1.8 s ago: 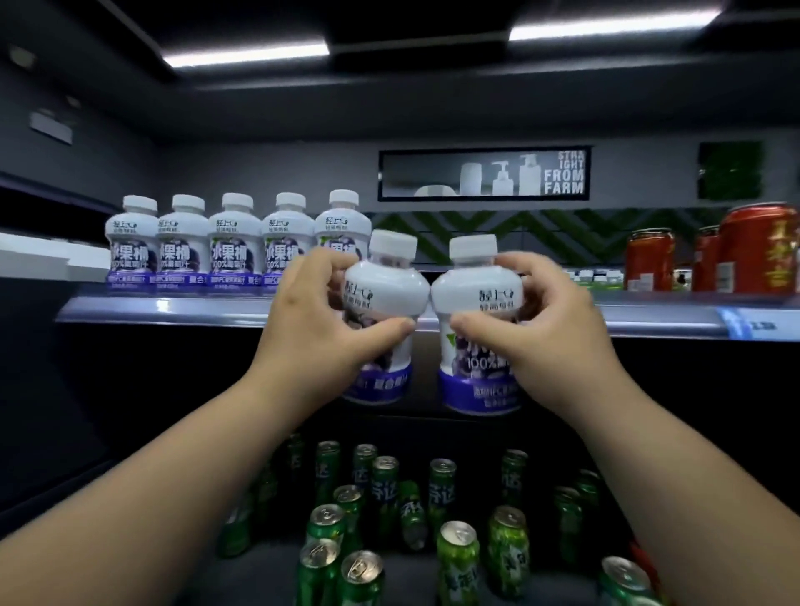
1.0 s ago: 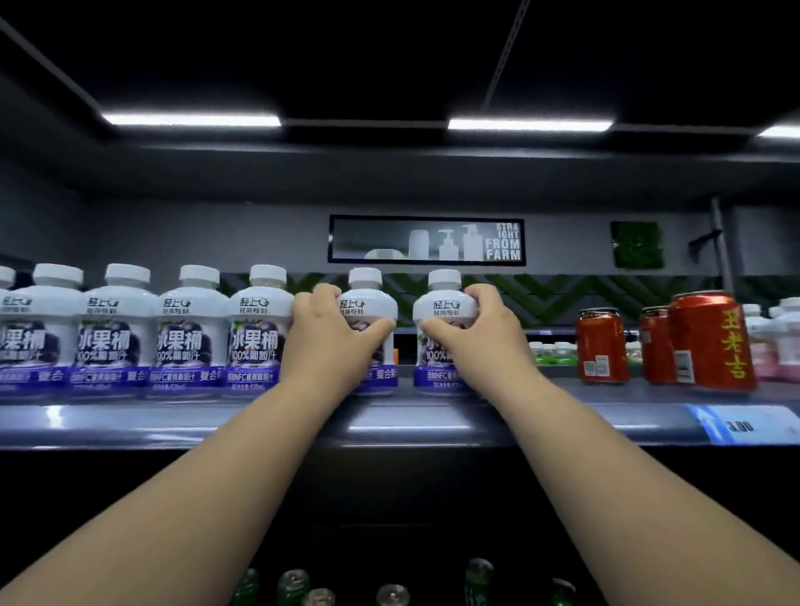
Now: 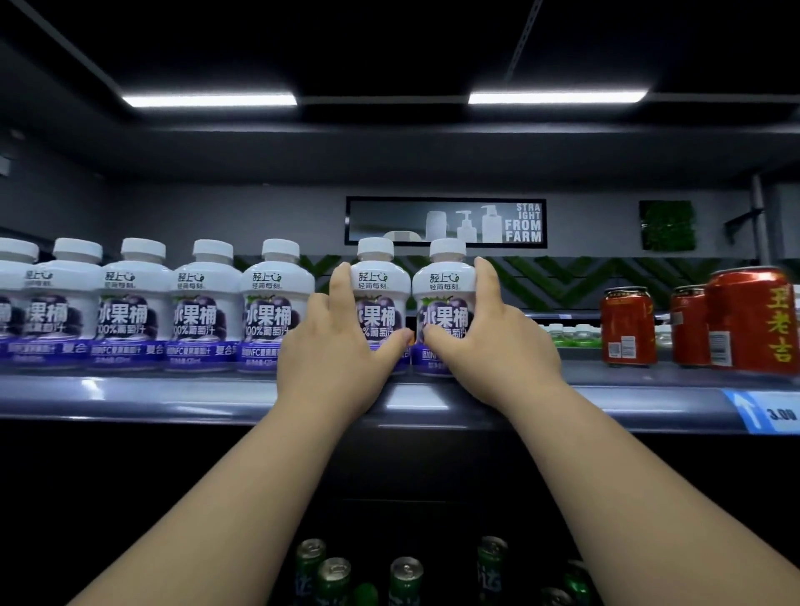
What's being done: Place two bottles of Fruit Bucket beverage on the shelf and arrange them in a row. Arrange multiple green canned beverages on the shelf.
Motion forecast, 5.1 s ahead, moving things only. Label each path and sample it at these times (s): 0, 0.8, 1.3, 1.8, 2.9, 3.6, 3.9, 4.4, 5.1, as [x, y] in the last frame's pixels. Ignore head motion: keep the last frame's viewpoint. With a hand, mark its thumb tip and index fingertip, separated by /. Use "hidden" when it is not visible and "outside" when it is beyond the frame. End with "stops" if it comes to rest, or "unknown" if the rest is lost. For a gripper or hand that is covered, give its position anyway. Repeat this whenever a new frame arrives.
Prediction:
white and purple juice bottle: [376, 306] [348, 305] [347, 308] [345, 328] stops
white and purple juice bottle: [446, 306] [418, 306] [419, 308] [410, 323] stops
tall green Fanta can: outside outside outside outside outside outside [203, 549] [216, 550] [172, 540]
tall green Fanta can: [259, 576] [259, 576] [259, 576] [259, 576] [259, 576] [259, 576] [250, 560] [256, 565] [218, 545]
left hand: [406, 326]/[339, 257] [365, 330]/[315, 271] [369, 335]/[318, 272] outside/[336, 506] outside outside/[213, 569] [205, 571]/[220, 539] [221, 571]/[235, 521] [187, 532]/[212, 488]
right hand: [427, 319]/[483, 252] [413, 344]/[454, 267] [405, 358]/[457, 271] outside/[404, 520] outside [263, 599]/[280, 571] [255, 571]/[262, 539] [255, 569]/[251, 531] [222, 533]/[231, 493]

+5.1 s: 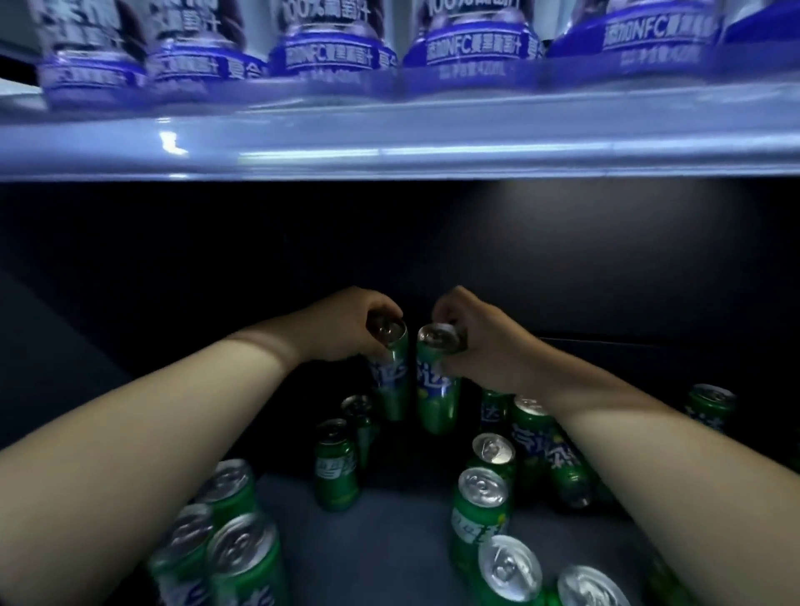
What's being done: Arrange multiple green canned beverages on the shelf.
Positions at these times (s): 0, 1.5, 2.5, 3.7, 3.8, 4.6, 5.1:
tall green Fanta can: [390, 370] [272, 512] hidden hidden hidden hidden [280, 492]
tall green Fanta can: [438, 377] [337, 581] [324, 556] [330, 554] [329, 552] [339, 517] [339, 517]
tall green Fanta can: [531, 440] [531, 440] [531, 440] [430, 438] [381, 512] outside [314, 599]
left hand: [389, 361]/[400, 318] [273, 492]/[311, 462] [331, 521]/[359, 459] [333, 513]/[350, 484] [323, 496]/[335, 482] outside/[321, 486] outside/[450, 586]
right hand: [438, 365]/[441, 324] [352, 554]/[350, 484] [412, 493]/[412, 430] [432, 412]/[443, 361] [386, 484]/[402, 424] [290, 593]/[306, 525] outside

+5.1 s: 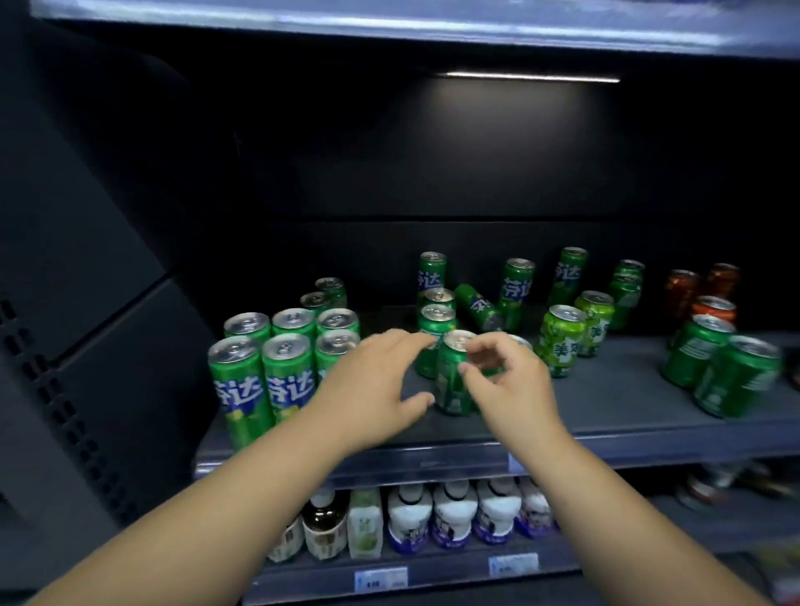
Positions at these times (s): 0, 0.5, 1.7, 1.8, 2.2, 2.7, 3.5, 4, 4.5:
short green Sprite can: [455, 372] [465, 369] [621, 379] [619, 379] [629, 380] stops
short green Sprite can: [518, 349] [520, 374] [690, 380] [687, 381] [692, 379] [686, 373] [677, 364] stops
left hand: [437, 397]/[436, 334] [488, 394]/[452, 338] [641, 417]/[611, 376] [639, 418]/[608, 376] [641, 415]/[617, 374] [585, 392]/[561, 355] [409, 289]/[411, 266] [449, 276]/[453, 248] [441, 274]/[446, 247]
right hand: [465, 368]/[468, 352] [503, 395]/[522, 352] [671, 409]/[665, 372] [670, 408]/[665, 373] [682, 409]/[680, 370] [675, 344]/[672, 306] [486, 290]/[486, 268] [522, 280]/[513, 245] [521, 278]/[507, 250]

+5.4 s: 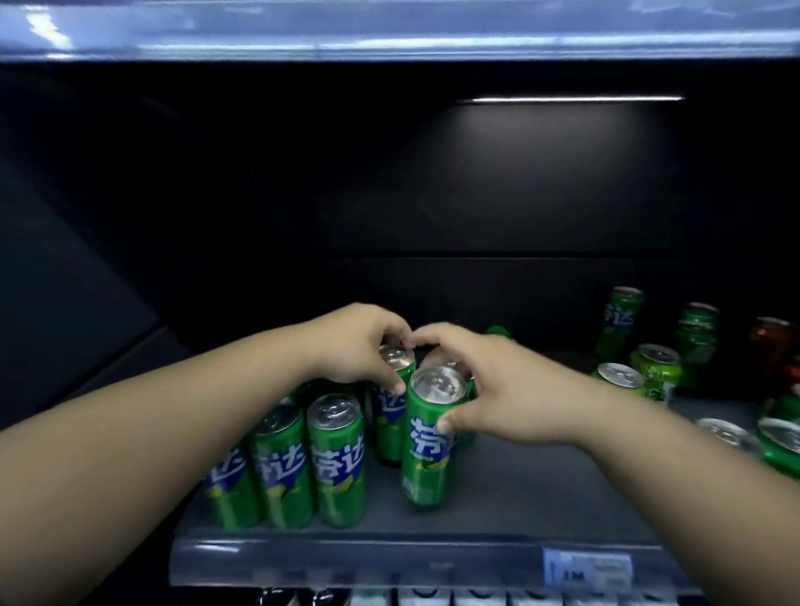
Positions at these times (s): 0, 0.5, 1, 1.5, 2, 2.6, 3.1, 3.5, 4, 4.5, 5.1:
tall green Fanta can: [392, 402] [388, 422] [388, 391] stops
tall green Fanta can: [431, 435] [410, 464] [388, 465] [392, 461] [388, 462] [386, 466] stops
tall green Fanta can: [499, 334] [499, 334] [499, 334] [499, 334] [499, 334] [499, 334] [499, 334] [499, 334] [511, 351] [506, 353] [509, 428]
left hand: [402, 393]/[413, 353] [399, 373]/[411, 368] [392, 364]/[390, 379] [349, 359]/[337, 382] [347, 359]/[346, 375] [350, 489]/[361, 354] [351, 480]/[359, 359] [362, 475]/[363, 353] [470, 427]/[460, 352] [472, 398]/[456, 372] [453, 428]/[442, 374]
right hand: [437, 429]/[408, 338] [404, 458]/[404, 389] [385, 481]/[393, 423] [354, 514]/[399, 403] [359, 517]/[406, 404] [352, 477]/[380, 359] [347, 474]/[381, 362] [368, 472]/[400, 361] [497, 363]/[529, 344] [511, 375]/[529, 360] [519, 417]/[522, 359]

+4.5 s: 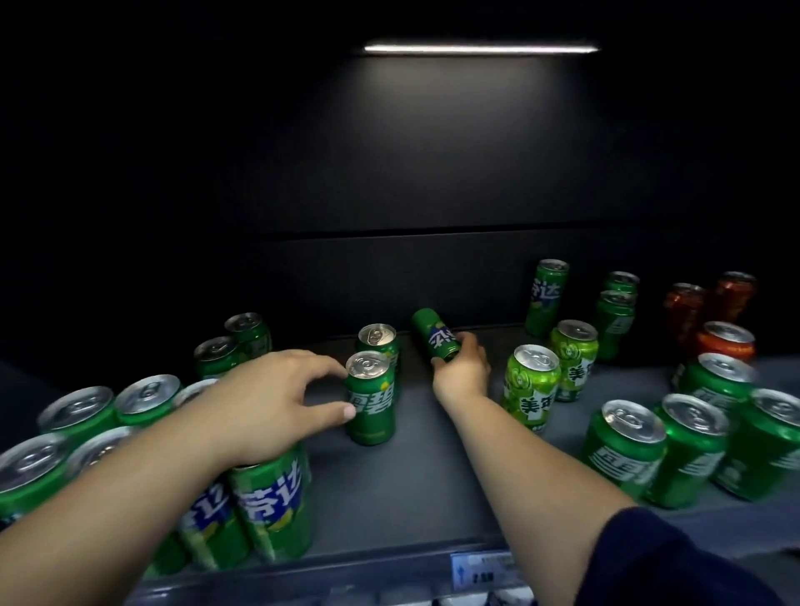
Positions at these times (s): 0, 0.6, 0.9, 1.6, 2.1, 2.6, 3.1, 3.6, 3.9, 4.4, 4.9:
short green Sprite can: [621, 450] [621, 450] [621, 450] [621, 450] [621, 450] [621, 450] [621, 450] [621, 450] [620, 457] [635, 423] [659, 380]
tall green Fanta can: [438, 335] [412, 433] [341, 466] [335, 430] [327, 434] stops
left hand: [356, 407]/[354, 372] [326, 449]/[331, 379] [296, 508]/[305, 362] [281, 507]/[290, 368] [275, 510]/[289, 367] [324, 491]/[321, 358] [621, 476]/[598, 373] [651, 484]/[631, 386] [646, 474]/[631, 393] [648, 437]/[656, 372] [668, 396]/[682, 365]
right hand: [436, 360]/[455, 343] [416, 421]/[416, 356] [344, 451]/[320, 387] [338, 428]/[321, 371] [340, 425]/[319, 380] [370, 446]/[364, 365] [678, 442]/[659, 373] [766, 459]/[723, 392] [721, 469]/[653, 388] [752, 463]/[681, 391] [764, 386]/[729, 346]

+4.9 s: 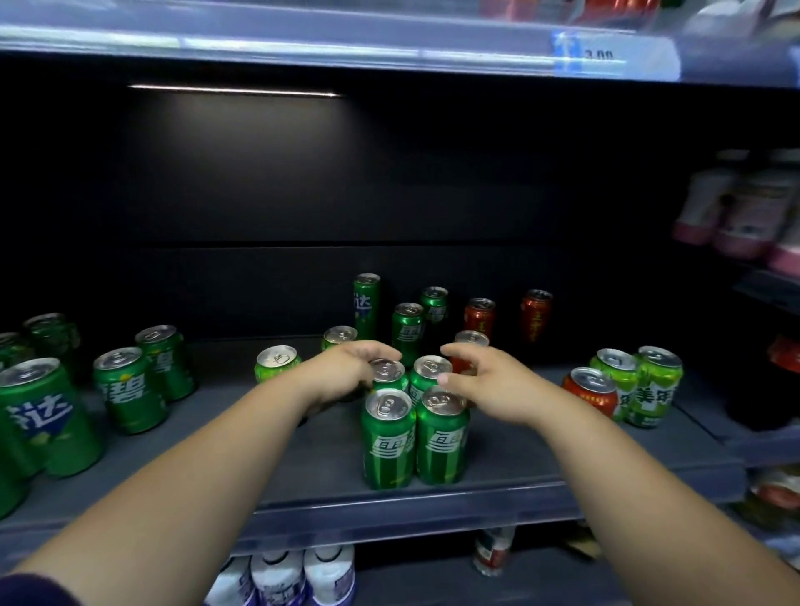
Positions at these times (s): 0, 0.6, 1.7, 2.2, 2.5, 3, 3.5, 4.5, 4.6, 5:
short green Sprite can: [408, 331] [408, 331] [407, 330] [411, 336] [404, 325] [334, 291] [283, 389] [329, 445] [335, 443] [338, 442]
short green Sprite can: [434, 309] [434, 309] [434, 309] [430, 306] [429, 302] [376, 286] [328, 370] [333, 381] stops
left hand: [367, 390]/[399, 365] [356, 390]/[388, 353] [401, 317]/[409, 297] [407, 329]/[419, 308] [403, 321]/[414, 298] [344, 275]/[340, 251] [287, 382]/[293, 346] [327, 450]/[313, 408] [335, 445]/[316, 410] [296, 386]/[280, 356]
right hand: [434, 381]/[438, 349] [425, 394]/[425, 365] [441, 312]/[439, 291] [430, 308]/[425, 280] [431, 306]/[426, 280] [380, 275]/[372, 241] [326, 368]/[320, 324] [336, 385]/[326, 357] [337, 384]/[324, 359] [337, 345]/[337, 321]

